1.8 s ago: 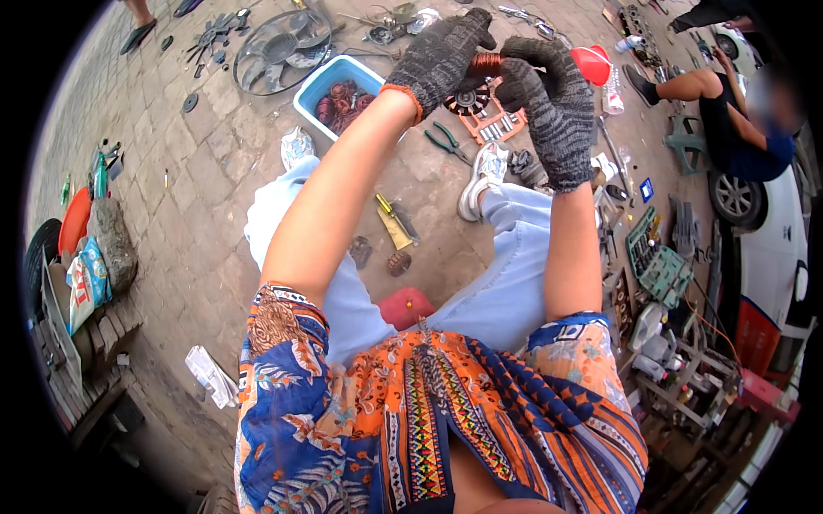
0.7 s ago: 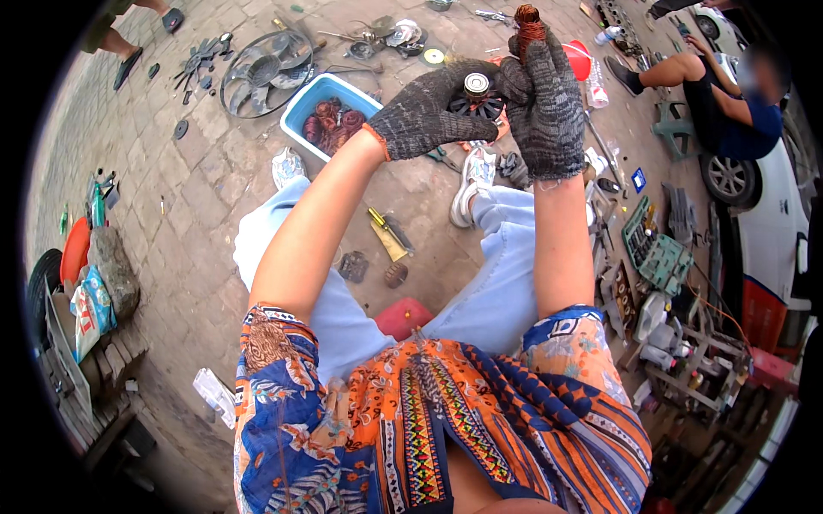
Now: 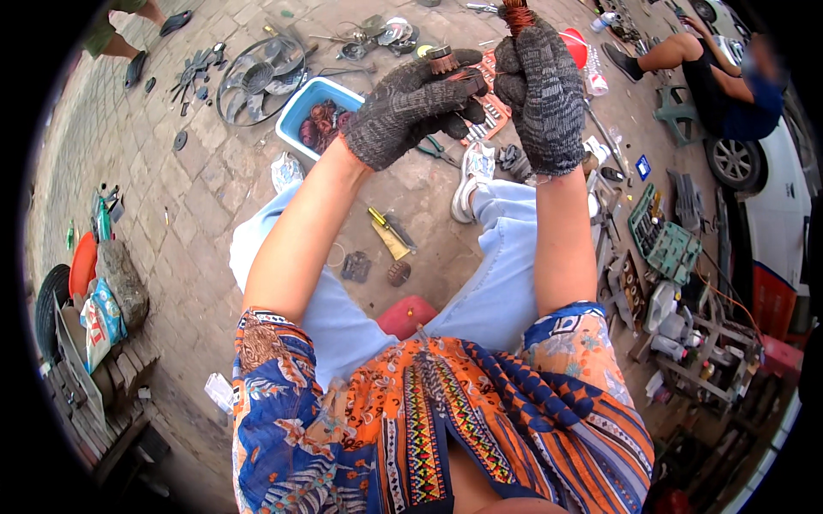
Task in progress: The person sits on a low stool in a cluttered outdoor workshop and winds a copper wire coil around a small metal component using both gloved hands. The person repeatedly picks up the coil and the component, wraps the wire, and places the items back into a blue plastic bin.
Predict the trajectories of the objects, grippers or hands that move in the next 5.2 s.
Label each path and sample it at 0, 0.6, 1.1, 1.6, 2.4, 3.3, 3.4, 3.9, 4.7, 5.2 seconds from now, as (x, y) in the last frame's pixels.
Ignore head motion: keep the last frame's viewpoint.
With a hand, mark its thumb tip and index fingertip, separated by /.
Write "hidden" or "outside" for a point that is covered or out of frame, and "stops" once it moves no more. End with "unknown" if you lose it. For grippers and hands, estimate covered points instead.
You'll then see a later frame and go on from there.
copper wire coil: (517, 17) (507, 23) (478, 36) (536, 18) (542, 15) (553, 38) (560, 30) (574, 8) (488, 42) (473, 54)
small metal motor rotor: (447, 77) (438, 114) (444, 108) (449, 102) (435, 104) (459, 110) (461, 111) (461, 111) (387, 49) (410, 61)
left hand: (473, 93)/(482, 66) (467, 138)/(454, 84) (477, 169)/(475, 140) (472, 132)/(452, 83) (456, 117)/(440, 70) (472, 114)/(484, 60) (469, 117)/(479, 62) (465, 123)/(471, 67) (418, 71)/(393, 22) (421, 78)/(416, 26)
right hand: (511, 52)/(507, 38) (524, 41)/(488, 46) (504, 44)/(458, 35) (553, 26)/(521, 14) (566, 32)/(515, 7) (568, 39)/(547, 30) (578, 32)/(556, 28) (598, 28)/outside (512, 45)/(462, 44) (466, 78)/(448, 71)

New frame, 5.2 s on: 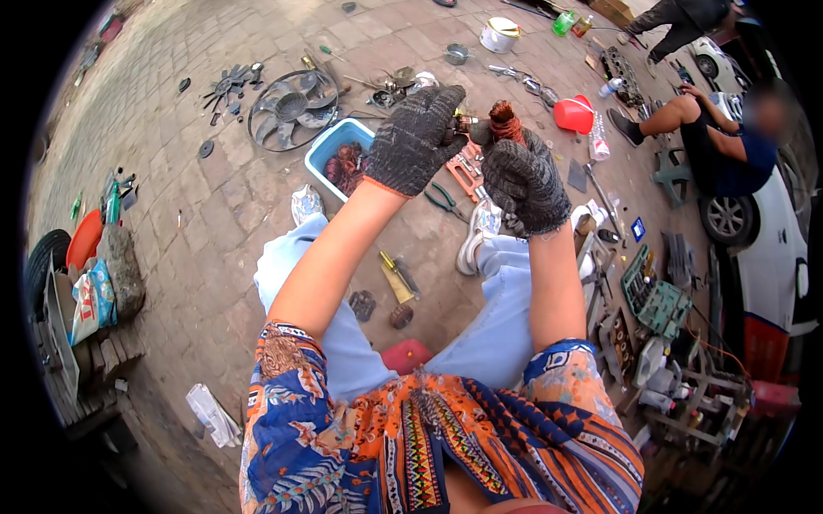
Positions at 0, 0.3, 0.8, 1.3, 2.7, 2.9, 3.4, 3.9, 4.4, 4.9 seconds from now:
copper wire coil: (505, 125) (508, 110) (494, 119) (490, 123) (504, 115) (502, 132) (527, 108) (501, 125) (549, 100) (511, 98)
small metal motor rotor: (459, 125) (465, 129) (452, 126) (452, 128) (459, 135) (442, 121) (395, 224) stops
left hand: (456, 137)/(459, 92) (465, 138)/(467, 86) (455, 127)/(452, 79) (459, 136)/(455, 81) (465, 139)/(463, 79) (445, 127)/(438, 76) (468, 160)/(463, 121) (472, 123)/(479, 116) (427, 89)/(425, 78) (473, 138)/(473, 98)
right hand: (499, 145)/(483, 136) (492, 124)/(485, 110) (469, 129)/(475, 112) (468, 128)/(476, 114) (476, 128)/(482, 112) (470, 140)/(477, 121) (496, 120)/(496, 109) (479, 142)/(485, 118) (524, 103)/(510, 101) (499, 106)/(483, 105)

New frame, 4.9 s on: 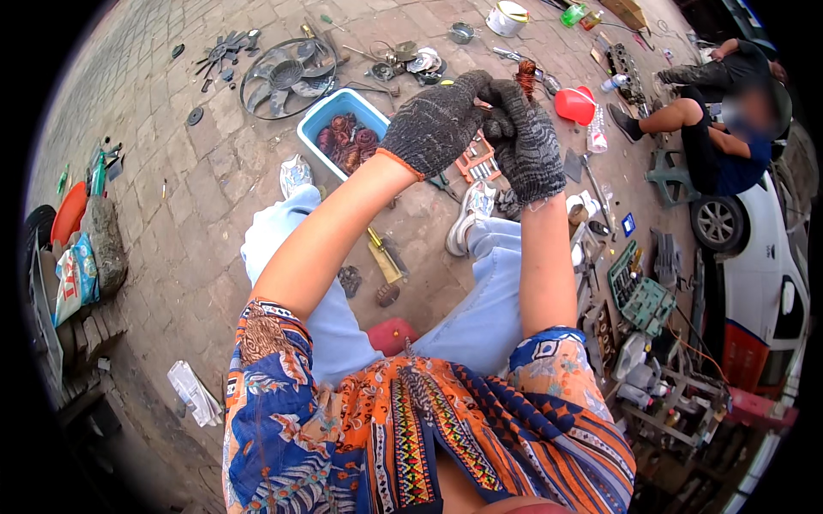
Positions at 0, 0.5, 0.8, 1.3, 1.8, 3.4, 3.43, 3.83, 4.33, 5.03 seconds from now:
copper wire coil: (526, 80) (522, 92) (516, 90) (501, 103) (510, 87) (497, 89) (497, 88) (500, 86) (497, 76) (498, 74)
left hand: (482, 117)/(486, 76) (481, 107)/(485, 83) (472, 97)/(473, 96) (460, 90)/(460, 71) (466, 103)/(473, 89) (473, 91)/(474, 77) (473, 90)/(473, 77) (476, 89)/(476, 72) (478, 84)/(486, 81) (483, 93)/(484, 61)
right hand: (513, 86)/(495, 84) (545, 85)/(507, 81) (540, 90)/(518, 84) (500, 110)/(499, 88) (500, 92)/(509, 72) (498, 107)/(508, 71) (499, 106)/(511, 69) (503, 99)/(510, 74) (509, 96)/(522, 79) (507, 92)/(510, 90)

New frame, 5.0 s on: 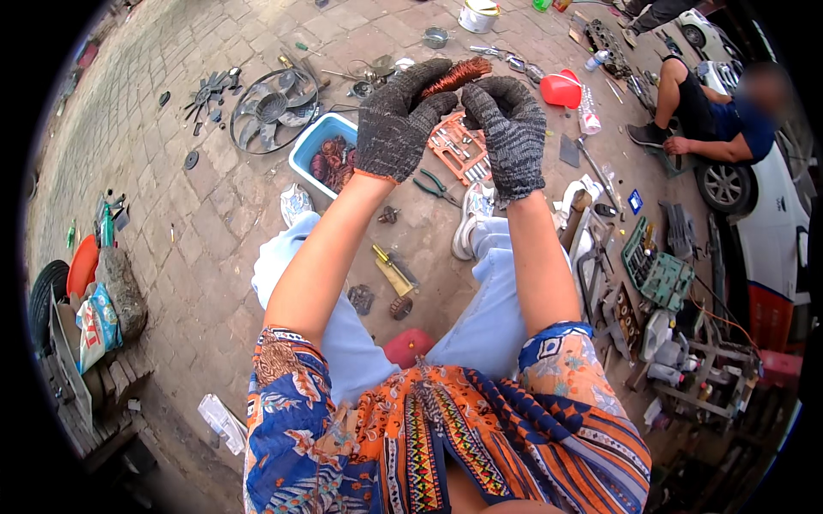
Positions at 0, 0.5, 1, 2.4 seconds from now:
left hand: (445, 98)/(441, 66) (447, 91)/(454, 79) (436, 88)/(451, 83) (440, 96)/(442, 57)
right hand: (470, 93)/(474, 89) (476, 88)/(483, 62) (483, 87)/(479, 66) (474, 96)/(474, 71)

